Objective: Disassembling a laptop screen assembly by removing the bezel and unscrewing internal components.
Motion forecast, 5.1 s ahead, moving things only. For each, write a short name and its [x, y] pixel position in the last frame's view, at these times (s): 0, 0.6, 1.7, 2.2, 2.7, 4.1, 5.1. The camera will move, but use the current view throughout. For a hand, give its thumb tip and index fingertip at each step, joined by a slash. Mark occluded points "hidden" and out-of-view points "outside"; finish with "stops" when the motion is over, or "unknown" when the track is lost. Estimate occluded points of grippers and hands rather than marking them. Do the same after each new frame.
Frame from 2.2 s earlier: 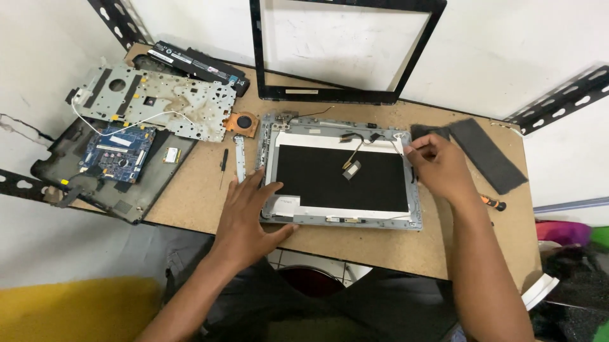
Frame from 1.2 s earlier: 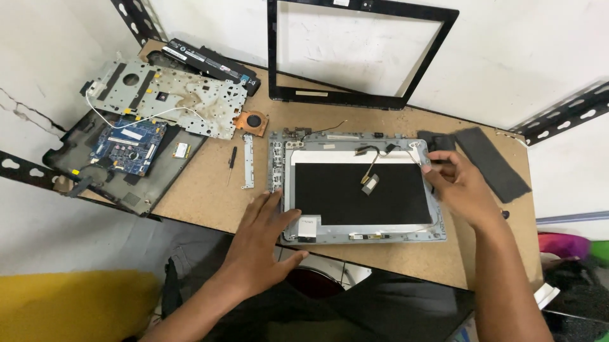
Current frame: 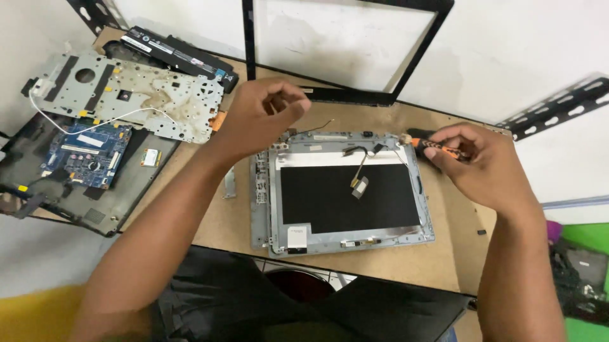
orange and black screwdriver: [434, 146] [325, 100] [294, 100] [293, 100] [293, 101] [272, 111] [270, 118]
left hand: [308, 107]/[308, 110] [299, 101]/[303, 109] [298, 125]/[295, 126] [296, 124]/[287, 129] [297, 125]/[284, 130] [294, 129]/[277, 123] [294, 131]/[272, 123]
right hand: [427, 153]/[428, 149] [310, 108]/[322, 108] [288, 107]/[294, 112] [287, 109]/[292, 113] [287, 109]/[293, 114] [271, 110]/[282, 102] [276, 106]/[281, 105]

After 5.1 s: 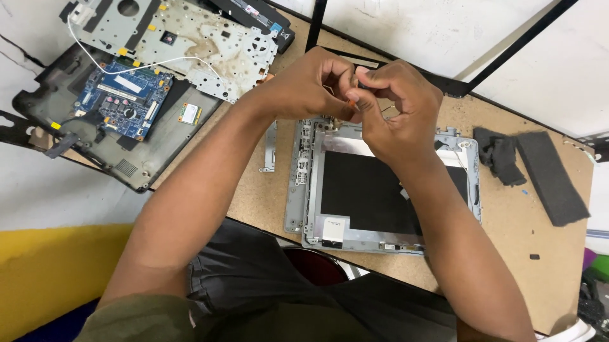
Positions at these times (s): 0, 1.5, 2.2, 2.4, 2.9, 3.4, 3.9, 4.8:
orange and black screwdriver: [352, 99] [365, 92] [354, 98] [353, 100] [351, 102] [355, 99] [359, 91] [360, 94]
left hand: [361, 116]/[339, 103] [357, 109]/[347, 117] [351, 116]/[344, 115] [356, 116]/[337, 115] [357, 119]/[331, 106] [361, 116]/[339, 104] [366, 108]/[358, 108] [366, 110]/[349, 100]
right hand: [352, 83]/[357, 83] [343, 86]/[377, 86] [346, 88]/[359, 85] [349, 89]/[360, 87] [347, 89]/[350, 89] [348, 77]/[358, 74] [363, 84]/[361, 50] [352, 82]/[347, 74]

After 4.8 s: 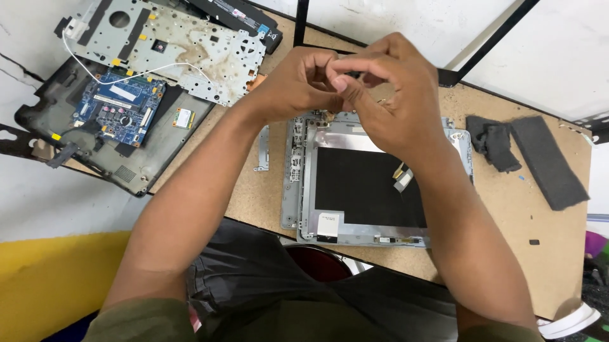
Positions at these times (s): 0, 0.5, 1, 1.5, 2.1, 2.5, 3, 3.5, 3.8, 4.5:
orange and black screwdriver: [344, 89] [344, 87] [346, 95] [345, 89] [346, 94] [348, 96] [348, 90] [351, 89] [365, 82] [402, 72]
left hand: [353, 104]/[336, 96] [349, 107]/[343, 102] [350, 113]/[355, 103] [351, 109]/[361, 93] [350, 109]/[349, 100] [350, 109]/[350, 104] [348, 107]/[360, 96] [352, 105]/[361, 88] [349, 103]/[359, 88] [354, 128]/[357, 123]
right hand: [333, 77]/[330, 71] [338, 81]/[343, 62] [366, 87]/[333, 76] [347, 80]/[333, 75] [341, 82]/[341, 76] [340, 81]/[348, 60] [361, 83]/[346, 72] [347, 73]/[352, 61] [368, 61]/[373, 51] [423, 23]/[429, 23]

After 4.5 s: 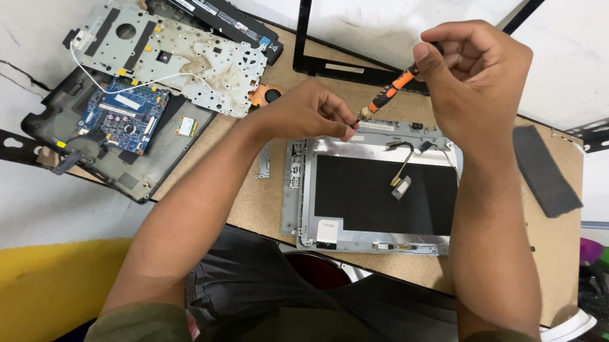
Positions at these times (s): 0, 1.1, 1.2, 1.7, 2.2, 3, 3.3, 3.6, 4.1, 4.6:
orange and black screwdriver: [398, 85] [385, 97] [384, 99] [364, 111] [344, 111] [338, 109] [339, 108] [341, 107] [339, 103] [331, 106]
left hand: [352, 137]/[355, 132] [279, 136]/[283, 129] [278, 141]/[280, 133] [277, 158]/[280, 149] [277, 157]/[282, 150] [278, 128]/[291, 118] [315, 76]/[328, 71] [328, 86]/[337, 85] [339, 115]/[343, 105] [339, 116]/[342, 114]
right hand: [417, 39]/[423, 39] [389, 67]/[393, 63] [386, 70]/[390, 65] [364, 86]/[363, 79] [344, 91]/[343, 82] [334, 94]/[334, 85] [336, 93]/[335, 85] [338, 89]/[336, 82] [337, 86]/[339, 75] [319, 96]/[324, 78]

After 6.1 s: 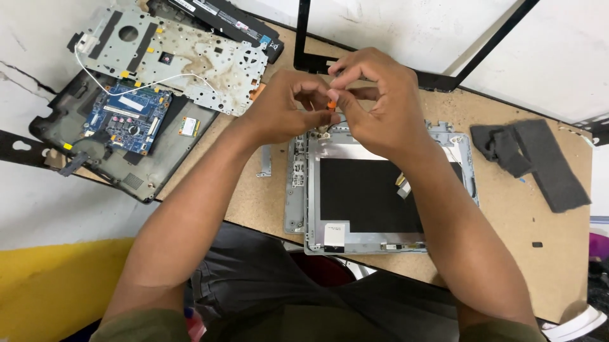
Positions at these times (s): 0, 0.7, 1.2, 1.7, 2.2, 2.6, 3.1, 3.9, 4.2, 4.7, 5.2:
right hand: [327, 90]/[333, 90] [326, 93]/[331, 72] [331, 88]/[329, 74] [334, 95]/[324, 82] [334, 93]/[328, 81] [325, 93]/[332, 79] [325, 99]/[329, 78] [329, 92]/[332, 82] [334, 90]/[329, 75] [338, 95]/[322, 80] [349, 107]/[330, 92]

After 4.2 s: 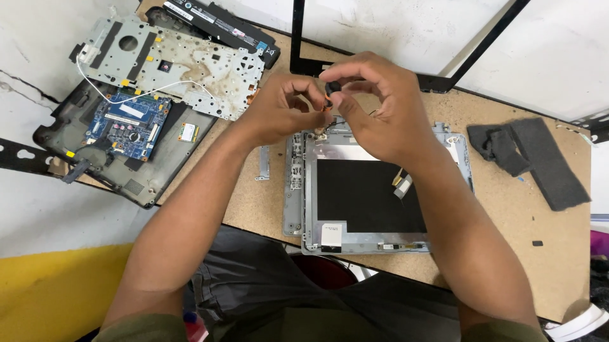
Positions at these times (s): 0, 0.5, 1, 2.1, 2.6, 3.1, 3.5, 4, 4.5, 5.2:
orange and black screwdriver: [328, 104] [328, 106] [330, 104] [329, 105] [332, 103] [332, 102] [334, 102] [353, 90] [350, 90] [342, 98]
left hand: [336, 117]/[324, 116] [335, 116]/[325, 112] [339, 119]/[323, 113] [333, 119]/[337, 110] [337, 119]/[335, 114] [336, 120]/[332, 114] [337, 121]/[334, 108] [322, 133]/[330, 109] [331, 133]/[327, 131] [281, 141]/[285, 143]
right hand: [327, 94]/[323, 79] [332, 99]/[316, 84] [343, 110]/[324, 96] [326, 98]/[326, 79] [329, 99]/[326, 76] [323, 94]/[332, 82] [325, 93]/[333, 83] [357, 62]/[362, 59] [354, 61]/[360, 59] [342, 74]/[350, 70]

